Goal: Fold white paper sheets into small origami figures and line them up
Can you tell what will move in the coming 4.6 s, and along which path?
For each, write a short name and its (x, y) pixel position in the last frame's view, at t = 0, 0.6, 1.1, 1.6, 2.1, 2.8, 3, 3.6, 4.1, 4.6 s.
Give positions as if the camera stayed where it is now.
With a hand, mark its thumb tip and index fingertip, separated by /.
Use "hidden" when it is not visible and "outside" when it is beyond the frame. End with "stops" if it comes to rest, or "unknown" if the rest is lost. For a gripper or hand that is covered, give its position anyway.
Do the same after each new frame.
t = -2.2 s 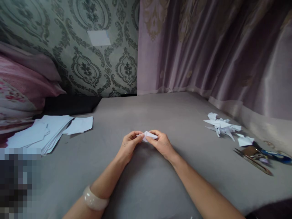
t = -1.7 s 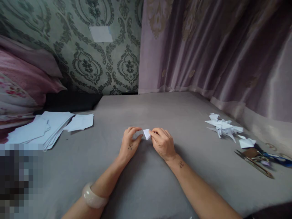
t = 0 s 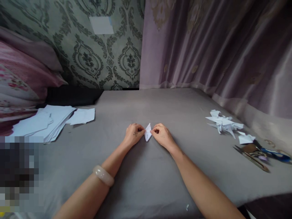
small folded white origami paper: (148, 133) (148, 133) (148, 133) (148, 132) (146, 125) (148, 127) (146, 124) (149, 125) (149, 127) (147, 128)
left hand: (144, 131)/(145, 132) (145, 131)/(147, 132) (135, 135)/(143, 134) (145, 131)/(145, 131) (144, 124)/(141, 125) (147, 127)/(149, 127) (145, 125)/(146, 125) (147, 127)/(149, 124) (148, 128)/(149, 125) (148, 128)/(147, 129)
right hand: (152, 131)/(152, 134) (152, 131)/(152, 132) (154, 134)/(147, 133) (156, 134)/(149, 135) (154, 124)/(153, 122) (150, 126)/(150, 124) (152, 126)/(152, 120) (152, 124)/(149, 125) (152, 124)/(150, 127) (149, 128)/(148, 128)

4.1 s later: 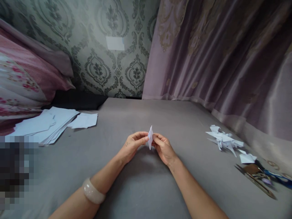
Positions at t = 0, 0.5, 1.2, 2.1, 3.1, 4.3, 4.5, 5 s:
small folded white origami paper: (150, 137) (148, 138) (149, 139) (146, 137) (142, 137) (142, 138) (142, 137) (142, 135)
left hand: (148, 138)/(149, 135) (149, 138)/(148, 139) (149, 138)/(146, 134) (149, 138)/(149, 138) (143, 135)/(142, 135) (143, 136)/(143, 136) (143, 135)/(143, 136) (143, 132)/(142, 136)
right hand: (153, 135)/(150, 137) (150, 138)/(148, 138) (148, 139)/(146, 138) (147, 140)/(148, 140) (150, 136)/(149, 141) (149, 144)/(144, 144) (149, 144)/(145, 143) (144, 143)/(143, 146)

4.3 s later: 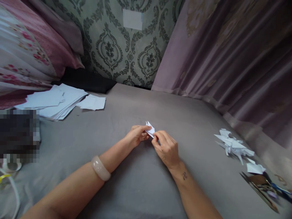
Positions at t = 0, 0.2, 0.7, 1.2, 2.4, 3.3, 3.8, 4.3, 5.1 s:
small folded white origami paper: (151, 130) (150, 129) (151, 127) (152, 127) (152, 126) (155, 125) (157, 131) stops
left hand: (152, 127)/(150, 128) (151, 126)/(151, 127) (153, 124)/(151, 128) (152, 123)/(152, 127) (152, 123)/(152, 126) (156, 128)/(155, 125) (157, 129)/(160, 129) (158, 129)/(158, 129) (162, 135)/(161, 136)
right hand: (158, 137)/(153, 136) (158, 137)/(153, 135) (153, 135)/(150, 137) (154, 137)/(152, 136) (155, 135)/(156, 140) (155, 132)/(154, 136) (160, 130)/(160, 129) (158, 132)/(158, 131) (160, 132)/(162, 131)

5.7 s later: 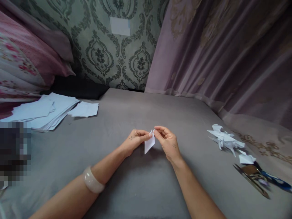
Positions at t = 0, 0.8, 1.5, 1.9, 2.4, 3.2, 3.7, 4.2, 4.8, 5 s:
small folded white origami paper: (150, 142) (151, 135) (150, 129) (151, 131) (149, 133) (148, 133) (147, 137) stops
left hand: (153, 135)/(154, 139) (149, 134)/(154, 131) (149, 130)/(149, 130) (152, 134)/(150, 132) (148, 135)/(150, 131) (145, 134)/(145, 130) (147, 133)/(147, 135) (140, 135)/(145, 128) (136, 132)/(140, 126) (147, 137)/(149, 131)
right hand: (155, 131)/(155, 128) (153, 133)/(152, 134) (152, 134)/(151, 134) (152, 135)/(154, 126) (152, 135)/(149, 132) (151, 135)/(150, 131) (151, 135)/(149, 136) (158, 134)/(156, 130) (164, 132)/(161, 129) (162, 133)/(159, 130)

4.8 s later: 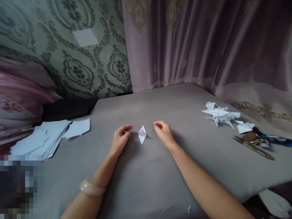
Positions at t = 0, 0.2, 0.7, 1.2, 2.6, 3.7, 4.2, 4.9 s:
left hand: (128, 134)/(132, 127) (140, 136)/(141, 130) (143, 132)/(144, 133) (144, 132)/(145, 133) stops
right hand: (156, 126)/(153, 124) (155, 128)/(151, 125) (150, 131)/(147, 130) (145, 129)/(144, 131) (144, 130)/(144, 132) (144, 130)/(147, 131) stops

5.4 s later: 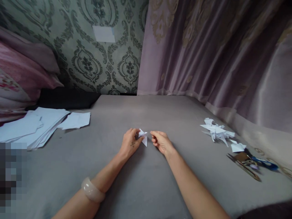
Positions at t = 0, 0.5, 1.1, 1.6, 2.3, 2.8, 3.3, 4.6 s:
left hand: (142, 137)/(142, 133) (144, 135)/(143, 139) (138, 137)/(141, 137) (140, 138)/(142, 135) (142, 136)/(143, 137) (141, 136)/(144, 136) (144, 136)/(145, 136) (144, 136)/(148, 137)
right hand: (150, 132)/(153, 135) (150, 135)/(150, 135) (145, 137)/(146, 138) (147, 137)/(144, 134) (147, 136)/(145, 136) (144, 134)/(143, 136) (144, 133)/(144, 136) (146, 136)/(149, 139)

